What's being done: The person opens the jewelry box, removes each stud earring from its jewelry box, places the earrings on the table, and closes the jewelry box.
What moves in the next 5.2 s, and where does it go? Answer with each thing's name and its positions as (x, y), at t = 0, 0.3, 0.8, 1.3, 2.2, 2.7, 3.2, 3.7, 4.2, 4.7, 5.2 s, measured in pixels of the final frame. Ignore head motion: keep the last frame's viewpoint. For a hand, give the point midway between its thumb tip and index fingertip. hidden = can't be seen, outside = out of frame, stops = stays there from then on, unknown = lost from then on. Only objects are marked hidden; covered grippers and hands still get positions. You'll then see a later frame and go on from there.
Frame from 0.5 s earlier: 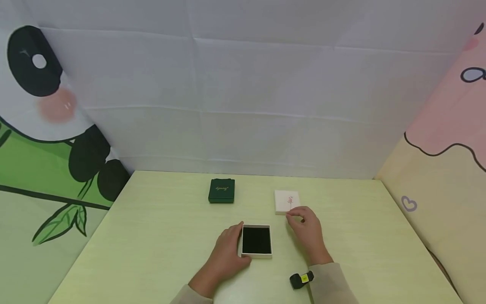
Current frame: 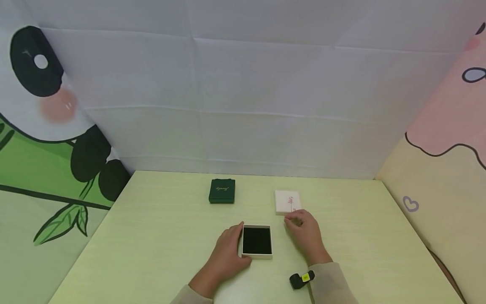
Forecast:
white box lid with pink flower print: (288, 201) (288, 201) (288, 201) (288, 201) (288, 201) (288, 201) (288, 201) (288, 201) (291, 192) stops
right hand: (278, 219) (277, 221) (275, 223) (275, 224) (281, 209) (286, 197) (288, 187) (280, 190) (278, 193) stops

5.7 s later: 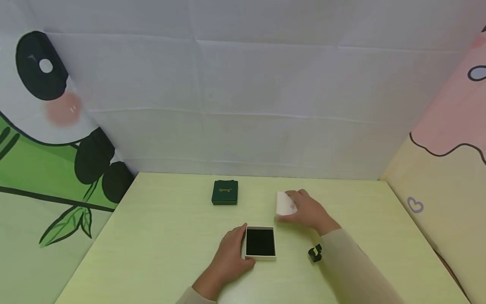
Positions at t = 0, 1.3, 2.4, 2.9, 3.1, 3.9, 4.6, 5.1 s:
white box lid with pink flower print: (287, 203) (269, 222) (262, 233) (262, 233) (262, 233) (266, 224) stops
left hand: (242, 240) (244, 236) (246, 235) (246, 235) (246, 235) (249, 227) stops
right hand: (274, 206) (257, 224) (249, 234) (250, 232) (251, 232) (256, 226) stops

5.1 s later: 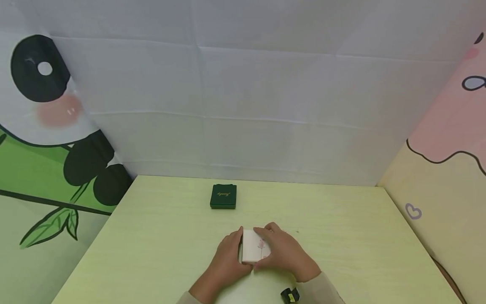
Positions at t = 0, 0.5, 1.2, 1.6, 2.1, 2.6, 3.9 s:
white box lid with pink flower print: (257, 246) (262, 243) (270, 242) (271, 243) (268, 242) (269, 230) (268, 204)
white box base with black insert: hidden hidden hidden hidden (260, 264) (260, 253) (262, 224)
left hand: (241, 243) (241, 244) (241, 245) (242, 245) (243, 244) (243, 233) (247, 208)
right hand: (247, 247) (248, 248) (258, 246) (258, 247) (257, 246) (258, 235) (259, 209)

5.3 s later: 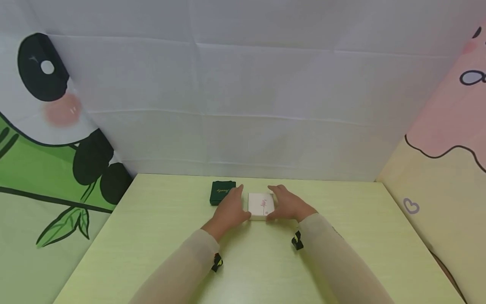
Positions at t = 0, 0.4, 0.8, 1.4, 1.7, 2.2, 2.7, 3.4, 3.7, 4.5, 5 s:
green box lid with gold lettering: (222, 191) (222, 191) (222, 191) (225, 192) (222, 192) (222, 193) (222, 193) (226, 199) (232, 207) (252, 229) (256, 236)
left hand: (239, 198) (220, 189) (210, 189) (213, 190) (211, 191) (212, 193) (212, 194) (214, 199) (218, 207) (237, 228) (241, 236)
right hand: (260, 202) (252, 192) (233, 193) (220, 195) (221, 195) (222, 192) (221, 194) (223, 199) (230, 207) (250, 229) (253, 233)

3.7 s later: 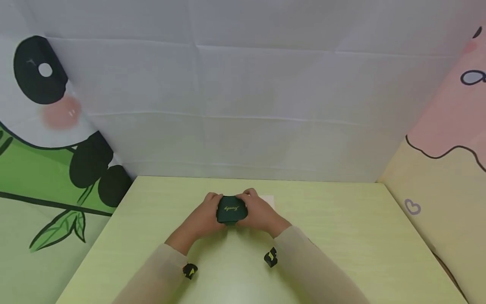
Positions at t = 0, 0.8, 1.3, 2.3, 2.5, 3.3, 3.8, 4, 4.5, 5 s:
green box lid with gold lettering: (232, 209) (253, 230) (256, 237) (256, 249) stops
left hand: (218, 208) (237, 230) (241, 238) (240, 246) stops
right hand: (230, 209) (250, 231) (253, 236) (250, 246) (250, 247) (245, 251) stops

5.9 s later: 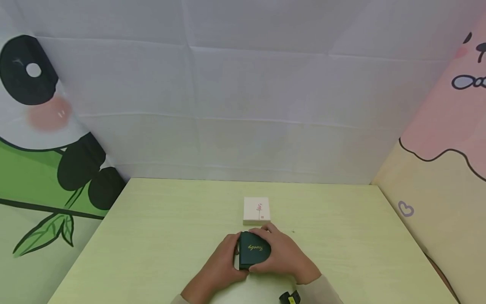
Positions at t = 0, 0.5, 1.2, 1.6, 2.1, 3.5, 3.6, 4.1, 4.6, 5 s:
green box lid with gold lettering: (255, 248) (256, 248) (266, 243) (280, 230) (288, 211) stops
green box base with black insert: hidden (249, 268) (250, 255) stops
right hand: (242, 248) (243, 247) (253, 242) (267, 230) (276, 212) (274, 211) (274, 212) (274, 212) (277, 210) (281, 206)

